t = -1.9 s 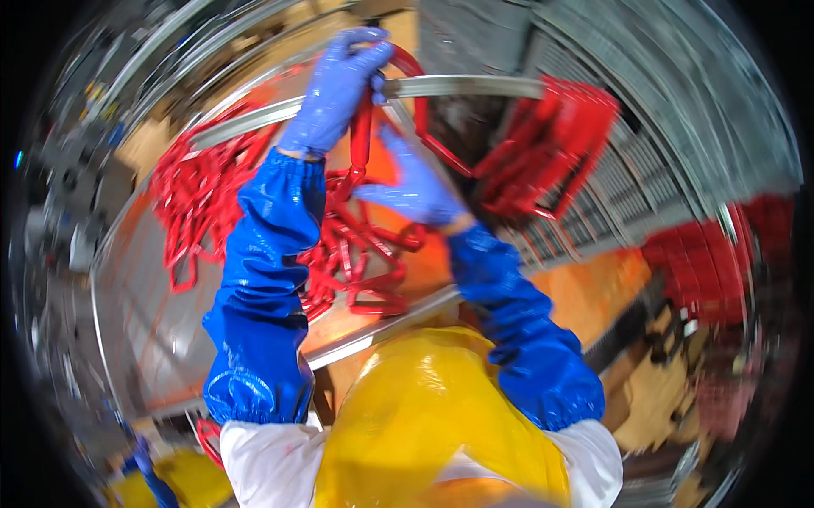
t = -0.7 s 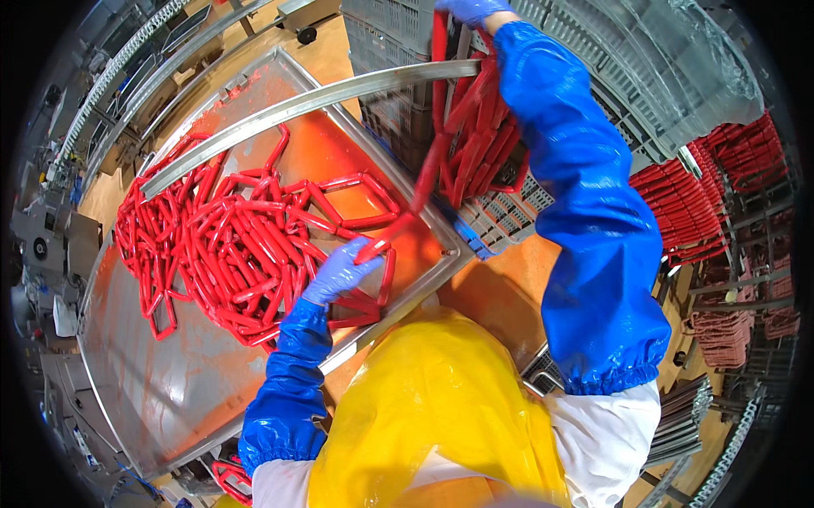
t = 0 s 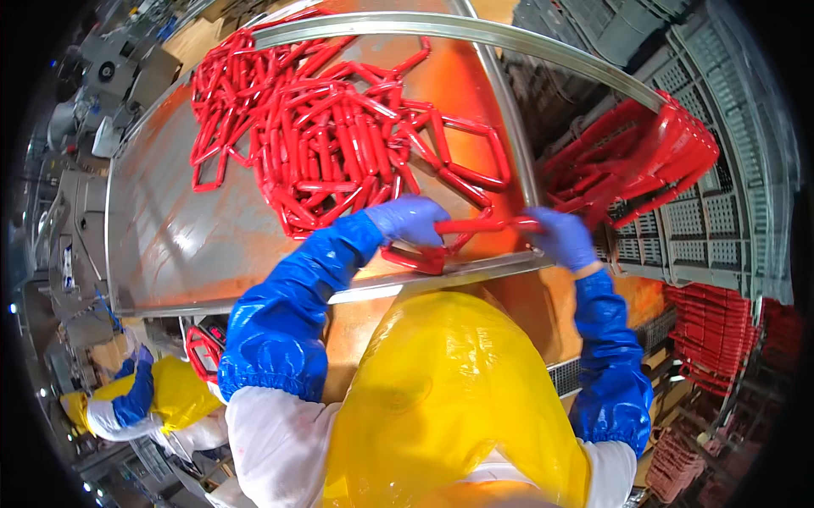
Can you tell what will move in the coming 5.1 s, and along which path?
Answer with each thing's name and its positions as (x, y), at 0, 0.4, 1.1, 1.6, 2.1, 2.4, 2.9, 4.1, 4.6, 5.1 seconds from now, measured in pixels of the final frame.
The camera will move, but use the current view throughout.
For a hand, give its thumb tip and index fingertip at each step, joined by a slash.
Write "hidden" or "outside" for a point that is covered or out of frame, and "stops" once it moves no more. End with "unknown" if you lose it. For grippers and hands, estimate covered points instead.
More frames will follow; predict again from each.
chain of red sausage links: (483, 225) (472, 174) (516, 158) (604, 196) (535, 216) (473, 232) (431, 159) (561, 204) (568, 198) (589, 217)
left hand: (444, 241)/(442, 228) (316, 175)/(317, 164) (528, 1)/outside (601, 214)/(610, 191) (503, 251)/(502, 236) (441, 239)/(445, 229) (240, 91)/(243, 82) (522, 253)/(520, 239) (523, 256)/(522, 238) (538, 264)/(540, 242)
right hand: (530, 234)/(530, 213) (618, 200)/(625, 193) (518, 180)/(532, 158) (647, 141)/(651, 132) (595, 181)/(601, 171) (508, 235)/(515, 217) (540, 194)/(553, 192) (628, 146)/(629, 129) (592, 208)/(602, 194) (629, 104)/(639, 73)

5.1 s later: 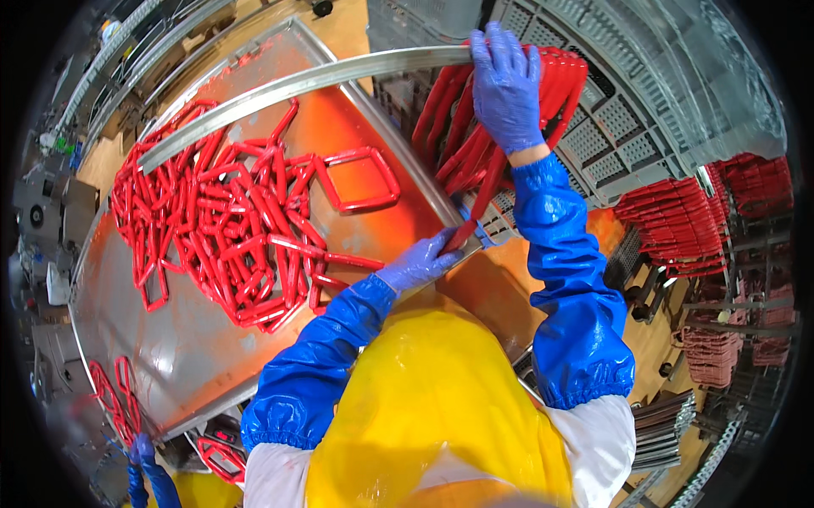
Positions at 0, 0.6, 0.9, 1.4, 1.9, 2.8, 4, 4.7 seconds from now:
chain of red sausage links: (486, 193) (355, 218) (337, 222) (404, 143) (482, 103) (448, 225) (394, 160) (466, 183)
left hand: (463, 256)/(459, 235) (236, 262)/(232, 254) (159, 195)/(165, 191) (396, 22)/(390, 14) (460, 43)/(462, 30) (452, 253)/(447, 234) (235, 45)/(239, 42) (467, 202)/(473, 194)
right hand: (478, 75)/(474, 42) (494, 190)/(506, 179) (441, 206)/(448, 195) (412, 182)/(417, 151) (443, 130)/(441, 123) (454, 209)/(450, 193) (436, 190)/(442, 175) (460, 106)/(450, 118)

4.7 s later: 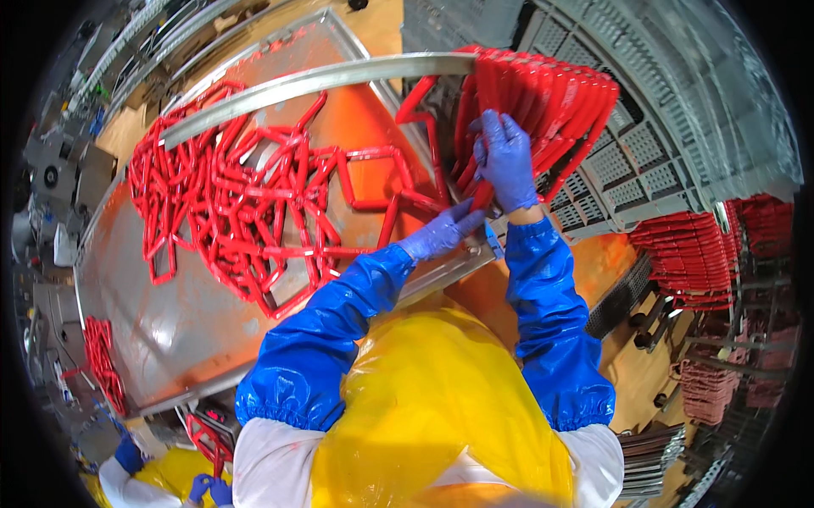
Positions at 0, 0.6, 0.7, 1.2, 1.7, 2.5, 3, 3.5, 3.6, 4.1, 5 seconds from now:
chain of red sausage links: (482, 193) (385, 240) (368, 237) (302, 212) (408, 112) (467, 214) (347, 196) (274, 150) (333, 124) (418, 131) (386, 236)
left hand: (481, 211)/(488, 204) (327, 270)/(329, 260) (283, 265)/(284, 254) (151, 149)/(150, 135) (411, 13)/(415, 7) (450, 269)/(459, 250) (222, 200)/(225, 186) (252, 19)/(266, 5) (303, 12)/outside (444, 62)/(458, 85) (375, 252)/(379, 238)
right hand: (483, 114)/(472, 126) (460, 230)/(465, 211) (482, 212)/(491, 196) (438, 210)/(450, 197) (370, 170)/(384, 137) (386, 224)/(385, 198) (451, 206)/(453, 189) (280, 194)/(282, 163) (317, 166)/(320, 162) (412, 168)/(400, 159) (395, 235)/(401, 217)

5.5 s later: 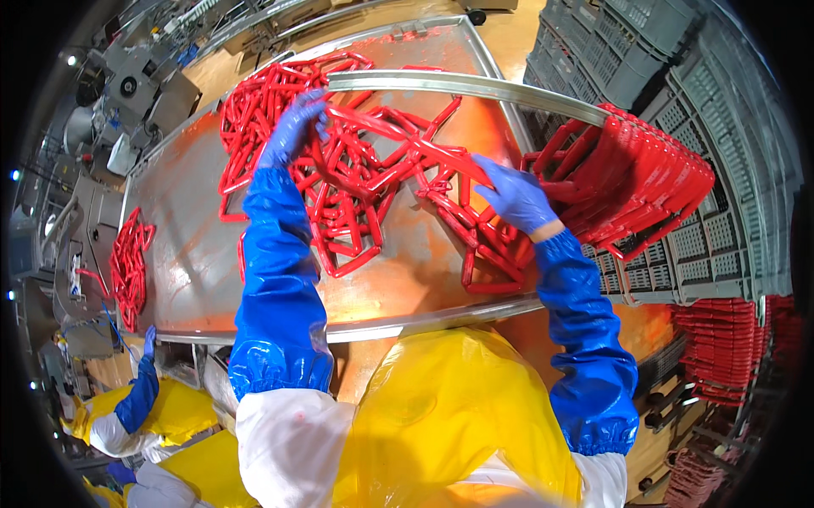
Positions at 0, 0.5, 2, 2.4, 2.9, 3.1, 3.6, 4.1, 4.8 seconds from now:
chain of red sausage links: (439, 155) (531, 111) (484, 247) (456, 187) (510, 121) (543, 117) (578, 134) (530, 186) (429, 175)
left hand: (324, 103)/(327, 93) (545, 62)/(530, 28) (489, 250)/(489, 240) (323, 131)/(329, 125) (508, 32)/(494, 19) (532, 191)/(530, 158) (563, 152)/(576, 150) (556, 210)/(562, 207) (315, 120)/(318, 116)
right hand: (481, 188)/(482, 158) (470, 151)/(477, 140) (484, 250)/(486, 229) (515, 196)/(520, 176) (468, 153)/(470, 136) (531, 124)/(518, 134) (567, 145)/(551, 151) (541, 184)/(541, 164) (498, 212)/(500, 187)

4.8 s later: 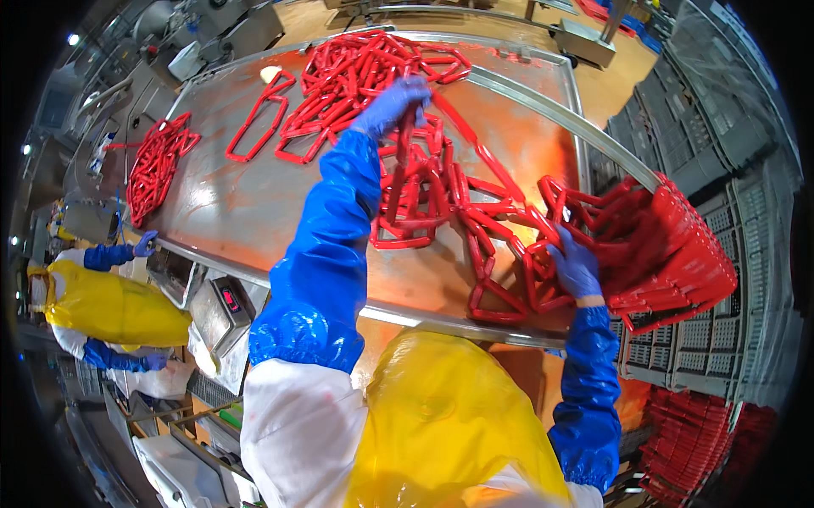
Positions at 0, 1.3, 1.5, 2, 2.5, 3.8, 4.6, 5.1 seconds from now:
chain of red sausage links: (509, 190) (632, 227) (638, 211) (612, 253) (526, 263) (621, 216) (515, 234) (539, 134)
left hand: (427, 97)/(430, 95) (624, 254)/(629, 245) (638, 228)/(635, 235) (622, 217)/(620, 218) (404, 220)/(404, 216) (647, 186)/(634, 207) (387, 164)/(389, 157) (578, 56)/(577, 45)
right hand: (552, 247)/(561, 225) (655, 186)/(654, 172) (654, 201)/(662, 185) (636, 246)/(647, 232) (572, 294)/(584, 289) (621, 221)/(605, 205) (566, 274)/(579, 269) (496, 173)/(527, 144)

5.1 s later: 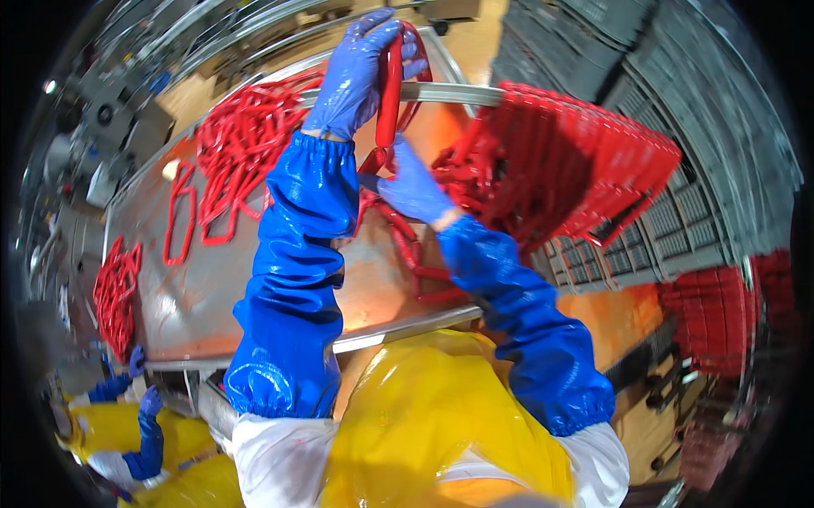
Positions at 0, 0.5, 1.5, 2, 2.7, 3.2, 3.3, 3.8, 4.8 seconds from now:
chain of red sausage links: (388, 121) (475, 152) (443, 240) (369, 155) (447, 148) (470, 150) (476, 150) (463, 207) (410, 115)
left hand: (382, 31)/(384, 19) (495, 101)/(505, 107) (356, 246)/(356, 239) (302, 64)/(301, 56) (457, 81)/(477, 93) (488, 139)/(485, 171) (490, 159)/(485, 186) (448, 260)/(446, 250) (390, 106)/(390, 86)
right hand: (371, 175)/(389, 133) (444, 181)/(445, 166) (468, 245)/(477, 231) (375, 204)/(383, 153) (427, 188)/(419, 178) (483, 135)/(478, 126) (487, 147)/(490, 132) (424, 248)/(430, 236) (385, 129)/(381, 139)

